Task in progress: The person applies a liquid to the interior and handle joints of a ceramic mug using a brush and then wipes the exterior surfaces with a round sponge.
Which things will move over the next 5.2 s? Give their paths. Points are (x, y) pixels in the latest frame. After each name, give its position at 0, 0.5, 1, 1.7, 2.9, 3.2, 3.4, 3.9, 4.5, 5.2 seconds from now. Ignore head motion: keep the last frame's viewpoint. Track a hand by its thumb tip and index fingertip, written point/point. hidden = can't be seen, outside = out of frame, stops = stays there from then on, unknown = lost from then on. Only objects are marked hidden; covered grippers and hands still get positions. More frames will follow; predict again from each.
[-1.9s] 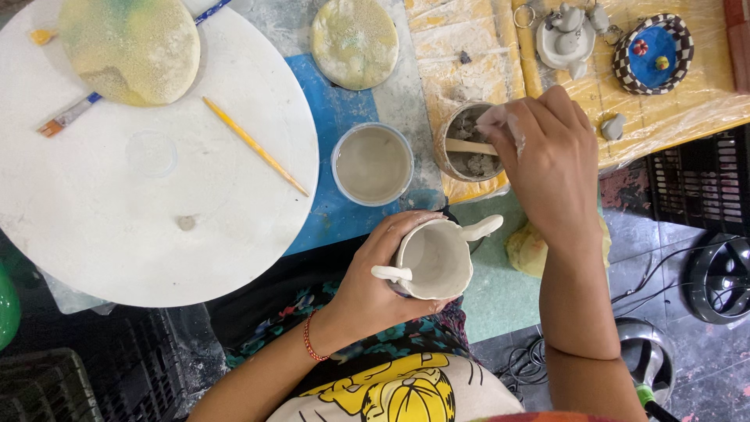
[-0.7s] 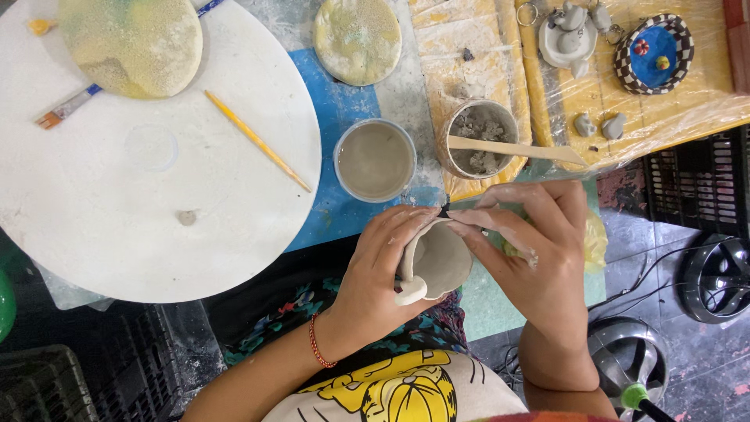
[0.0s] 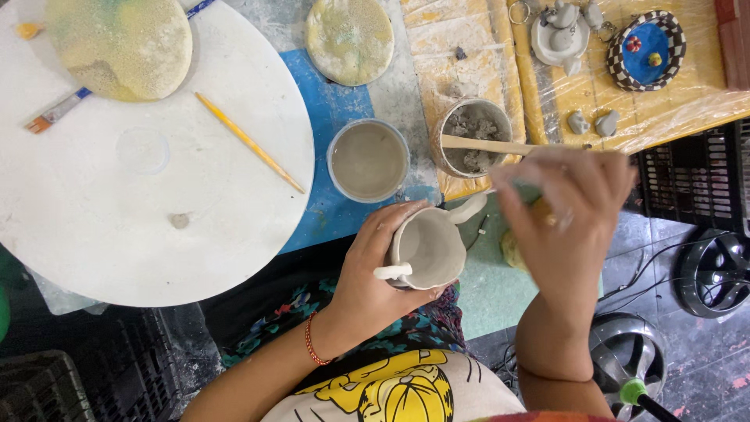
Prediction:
left hand: (443, 290)/(423, 205) (444, 284)/(422, 206) (422, 269)/(420, 211) (443, 286)/(419, 206) (445, 295)/(421, 202) (446, 295)/(421, 203) (445, 295)/(421, 200) (452, 308)/(424, 221) stops
right hand: (491, 179)/(504, 176) (469, 190)/(479, 181) (452, 224)/(459, 207) (490, 186)/(501, 178) (440, 221)/(446, 208) (444, 226)/(446, 211) (446, 226)/(448, 211) (475, 170)/(478, 153) (444, 228)/(450, 207) (472, 180)/(484, 168)

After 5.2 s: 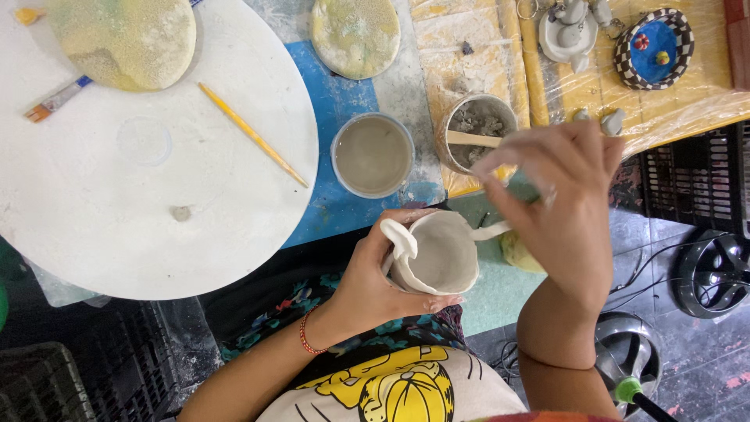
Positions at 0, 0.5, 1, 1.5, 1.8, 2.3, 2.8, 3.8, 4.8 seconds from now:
left hand: (452, 307)/(431, 219) (452, 321)/(447, 225) (452, 312)/(440, 219) (446, 310)/(433, 216) (448, 312)/(432, 216) (447, 297)/(421, 217) (445, 293)/(419, 214) (446, 289)/(407, 210) (444, 284)/(408, 213)
right hand: (476, 177)/(489, 166) (470, 214)/(471, 192) (459, 229)/(462, 208) (460, 204)/(473, 191) (491, 139)/(495, 128) (456, 218)/(464, 198) (447, 217)/(456, 204) (472, 179)/(478, 165) (443, 212)/(450, 201)

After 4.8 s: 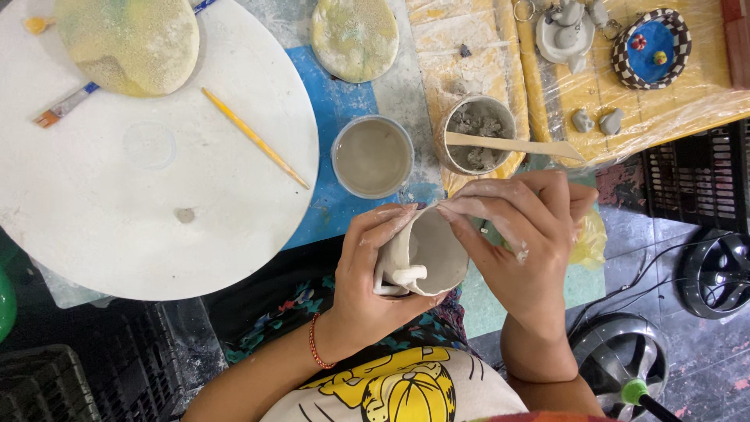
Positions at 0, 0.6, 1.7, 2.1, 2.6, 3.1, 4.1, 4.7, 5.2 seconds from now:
white clay mug with ears: (424, 250) (424, 245) (425, 255) (389, 313) (125, 309) (125, 272) (208, 237) (235, 227) (229, 234)
large round yellow-green sponge: (128, 36) (128, 36) (128, 36) (128, 36) (128, 36) (128, 36) (152, 32) (393, 161) (414, 157)
left hand: (446, 286)/(409, 215) (452, 289)/(406, 207) (440, 316)/(404, 223) (405, 366)/(333, 257) (191, 325)/(8, 295) (200, 289)/(25, 257) (261, 253)/(142, 194) (285, 249)/(182, 184) (279, 260)/(178, 191)
right hand: (444, 214)/(451, 203) (478, 193)/(490, 193) (458, 315)/(457, 279) (544, 319)/(536, 273) (236, 234)/(208, 207) (242, 165)/(233, 145) (149, 46)/outside (395, 159)/(375, 126) (412, 155)/(408, 116)

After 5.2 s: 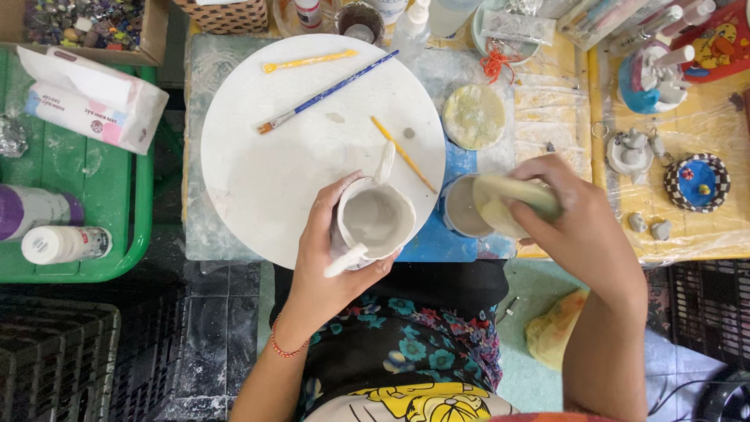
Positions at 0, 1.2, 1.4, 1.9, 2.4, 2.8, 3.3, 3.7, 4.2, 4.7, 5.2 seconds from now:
white clay mug with ears: (374, 219) (404, 222) (407, 214) (406, 219) (410, 216) (408, 217) (406, 219) (402, 223) (395, 222) (394, 219) (388, 211)
large round yellow-green sponge: (516, 204) (508, 254) (510, 257) (493, 268) (511, 249) (480, 234) (481, 230) (479, 234) (499, 222) (481, 225) (453, 245)
left hand: (397, 252)/(359, 177) (395, 234)/(411, 174) (395, 230)/(405, 169) (425, 243)/(387, 151) (411, 232)/(383, 149) (408, 227)/(385, 149) (404, 222)/(387, 151) (391, 214)/(397, 157) (359, 200)/(402, 160) (353, 197)/(395, 159) (379, 206)/(384, 151)
right hand: (511, 204)/(516, 175) (503, 289)/(517, 241) (504, 295)/(521, 242) (457, 291)/(474, 264) (469, 282)/(487, 249) (453, 271)/(452, 236) (468, 251)/(453, 233) (459, 269)/(449, 239) (480, 255)/(470, 223) (468, 258)/(455, 233) (445, 273)/(427, 249)

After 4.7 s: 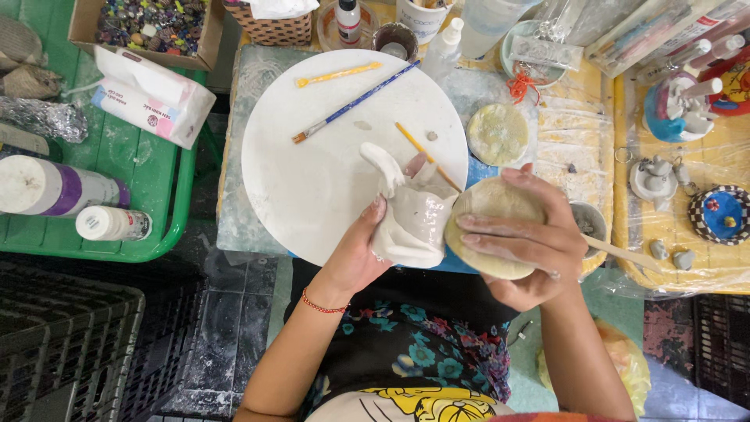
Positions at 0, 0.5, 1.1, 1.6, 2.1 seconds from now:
large round yellow-green sponge: (498, 227) (471, 242) (468, 244) (509, 233) (500, 219)
left hand: (379, 197)/(419, 168) (403, 207)/(409, 159) (393, 207)/(414, 160) (368, 204)/(412, 175) (365, 198)/(408, 173)
right hand: (484, 260)/(473, 235) (461, 271)/(447, 245) (452, 275)/(453, 249) (478, 265)/(484, 239) (478, 248)/(477, 223)

